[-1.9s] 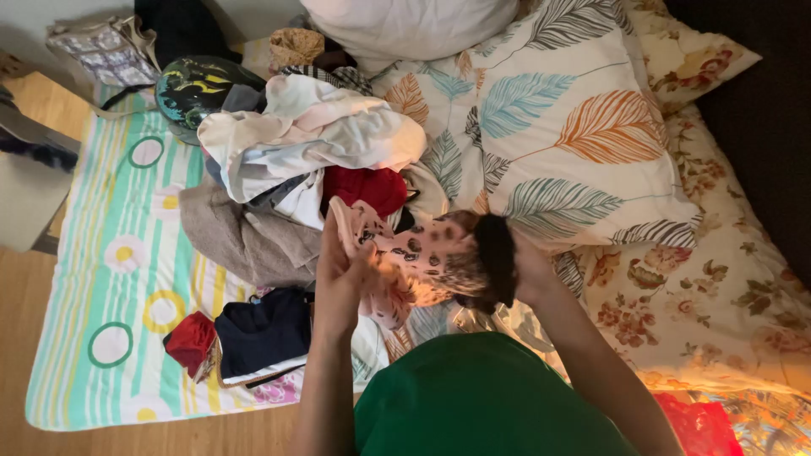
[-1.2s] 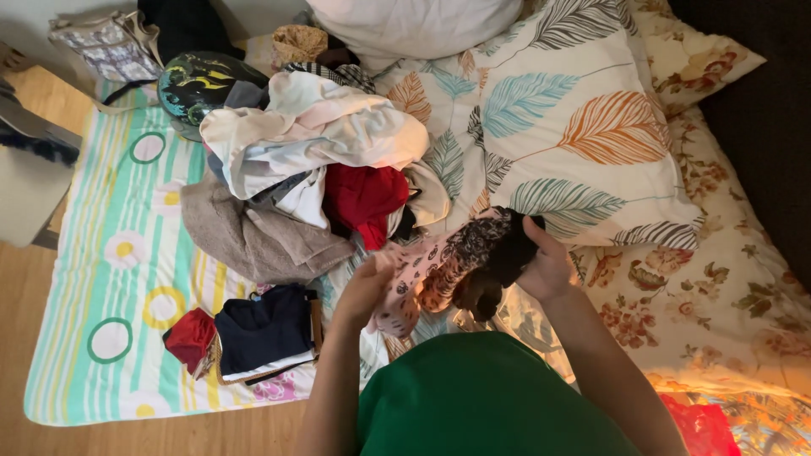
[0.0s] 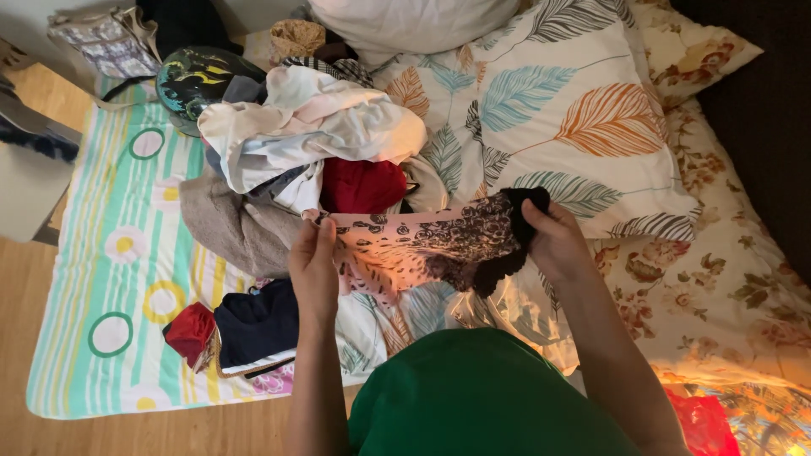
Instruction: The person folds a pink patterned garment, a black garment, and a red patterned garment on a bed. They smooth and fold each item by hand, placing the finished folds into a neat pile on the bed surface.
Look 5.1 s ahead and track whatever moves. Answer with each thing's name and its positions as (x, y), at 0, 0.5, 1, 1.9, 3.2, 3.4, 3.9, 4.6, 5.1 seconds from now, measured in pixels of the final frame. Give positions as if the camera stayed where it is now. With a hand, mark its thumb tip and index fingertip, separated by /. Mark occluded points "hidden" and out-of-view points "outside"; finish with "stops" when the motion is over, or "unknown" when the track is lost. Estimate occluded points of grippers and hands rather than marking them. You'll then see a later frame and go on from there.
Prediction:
pink patterned top with black hem: (424, 247) (411, 242) (412, 244) (444, 243) (379, 326) (360, 317) (366, 343) (409, 259) (418, 268)
left hand: (326, 220)/(337, 219) (316, 217)/(308, 207) (340, 239)/(330, 201) (336, 214)/(337, 205) (368, 388)/(371, 359) (416, 392)/(412, 370) (293, 386)/(288, 360) (377, 202)/(378, 188) (362, 335)/(343, 330)
right hand: (529, 202)/(517, 197) (527, 209)/(537, 156) (533, 207)/(520, 191) (546, 208)/(569, 196) (566, 334)/(546, 288) (422, 387)/(396, 350) (528, 351)/(509, 326) (487, 224)/(498, 206) (490, 322)/(514, 304)

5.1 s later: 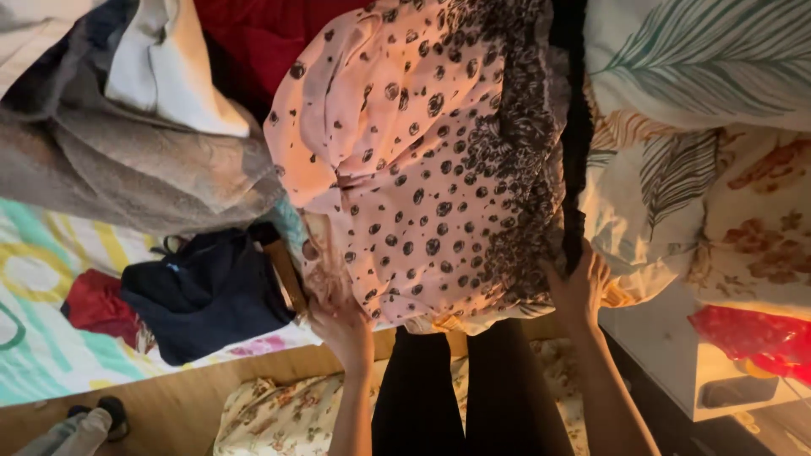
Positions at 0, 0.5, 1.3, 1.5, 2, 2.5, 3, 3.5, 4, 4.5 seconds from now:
pink patterned top with black hem: (424, 177) (418, 175) outside hidden hidden hidden (459, 296) (454, 269) (452, 243) (462, 248)
left hand: (349, 297)/(318, 292) (262, 331)/(269, 332) outside unknown
right hand: (544, 260)/(590, 234) (556, 276)/(575, 260) outside unknown

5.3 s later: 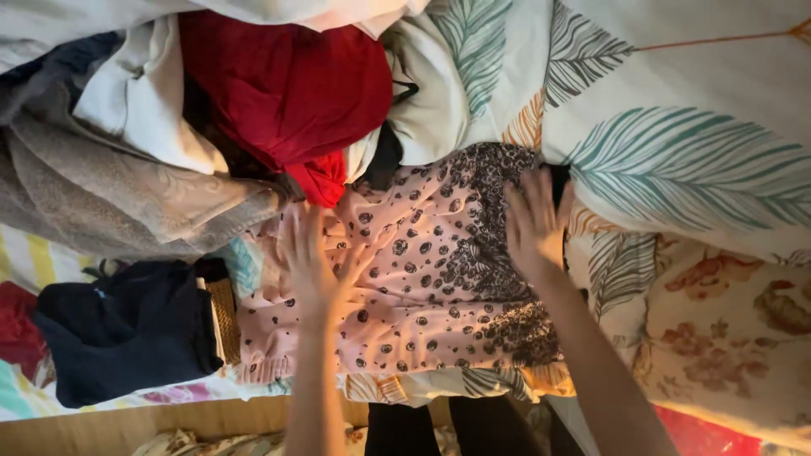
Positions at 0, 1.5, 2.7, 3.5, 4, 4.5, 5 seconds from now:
pink patterned top with black hem: (412, 272) (400, 274) (382, 273) (390, 272) (397, 275) (389, 290) (387, 289)
left hand: (366, 242)/(319, 205) (279, 279)/(274, 268) (218, 231)/(215, 228) (273, 324)/(278, 295) (313, 245)/(274, 228) (558, 373)/(557, 342) (544, 349)/(549, 322)
right hand: (512, 204)/(509, 182) (541, 273)/(523, 259) (567, 252)/(558, 240) (569, 267)/(550, 251) (457, 236)/(457, 205) (534, 248)/(554, 230) (542, 246)/(549, 228)

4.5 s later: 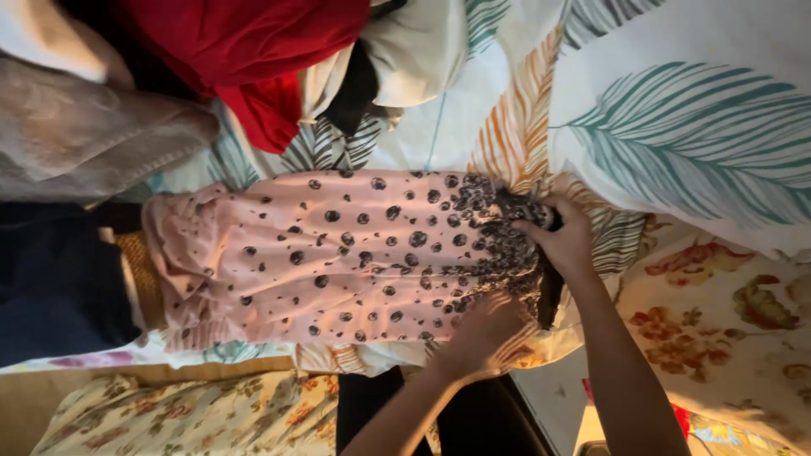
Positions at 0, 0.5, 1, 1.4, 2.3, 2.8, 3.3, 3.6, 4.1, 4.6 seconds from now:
pink patterned top with black hem: (355, 260) (353, 258) (422, 266) (287, 237) (284, 228) (337, 240) (369, 236) (368, 236) (374, 231) (365, 227)
left hand: (530, 357)/(534, 325) (518, 329)/(526, 302) (545, 366)/(536, 335) (229, 330)/(205, 332) (372, 164)/(334, 106) (229, 171)/(265, 119) (249, 316)/(266, 302) (274, 277)/(256, 231) (294, 242)/(289, 246) (314, 236)/(312, 240)
right hand: (519, 222)/(543, 203) (529, 220)/(538, 200) (588, 212)/(628, 193) (209, 226)/(203, 180) (376, 279)/(402, 251) (452, 331)/(469, 316) (423, 366)/(420, 336) (441, 314)/(449, 289) (438, 273)/(433, 268) (426, 268)/(424, 257)

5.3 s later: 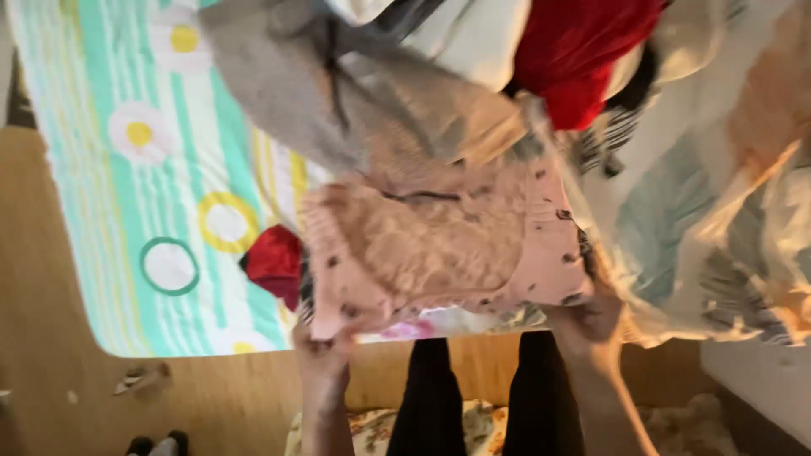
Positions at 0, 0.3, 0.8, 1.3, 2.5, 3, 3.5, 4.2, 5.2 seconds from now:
pink patterned top with black hem: (444, 247) (378, 273) (359, 253) (356, 269) (354, 285) stops
small black garment: (637, 82) (637, 82) (637, 82) (637, 82) (608, 142) (724, 178) outside outside outside
left hand: (345, 333)/(329, 320) (322, 315)/(322, 315) (386, 273)/(377, 241) (391, 277)/(381, 243) (589, 200)/(595, 166) (687, 232)/(694, 175) (782, 273)/(784, 237) (729, 394)/(706, 308) unknown
right hand: (545, 307)/(553, 289) (455, 293)/(459, 283) (389, 267)/(389, 234) (398, 275)/(400, 239) (625, 177)/(628, 178) (743, 299)/(767, 293) outside outside (744, 406)/(727, 372)

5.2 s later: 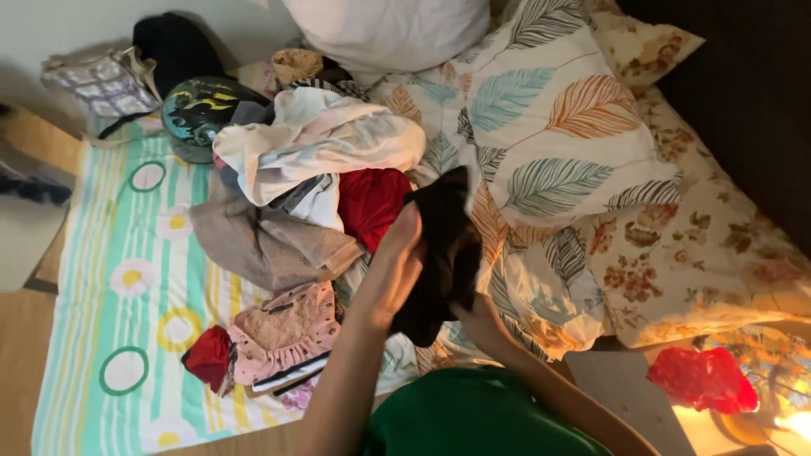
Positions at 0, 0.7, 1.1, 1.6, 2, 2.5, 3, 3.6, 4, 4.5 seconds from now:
small black garment: (438, 257) (501, 278) (520, 273) (509, 289) (508, 289) (511, 292) (497, 295) (488, 292) (478, 294) (511, 278)
left hand: (424, 219)/(438, 207) (459, 252)/(484, 257) (516, 274)/(484, 242) (463, 279)/(465, 267) (470, 260)/(487, 269) (460, 294)/(472, 278) (477, 291)/(477, 278) (471, 286)/(470, 263) (453, 279)/(453, 273) (491, 302)/(480, 271)
right hand: (453, 303)/(451, 297) (496, 345)/(525, 258) (532, 285)/(525, 256) (533, 250)/(528, 235) (513, 289)/(514, 239) (520, 277)/(519, 230) (502, 294)/(495, 271) (508, 286)/(497, 262) (495, 310)/(492, 296) (524, 248)/(496, 248)

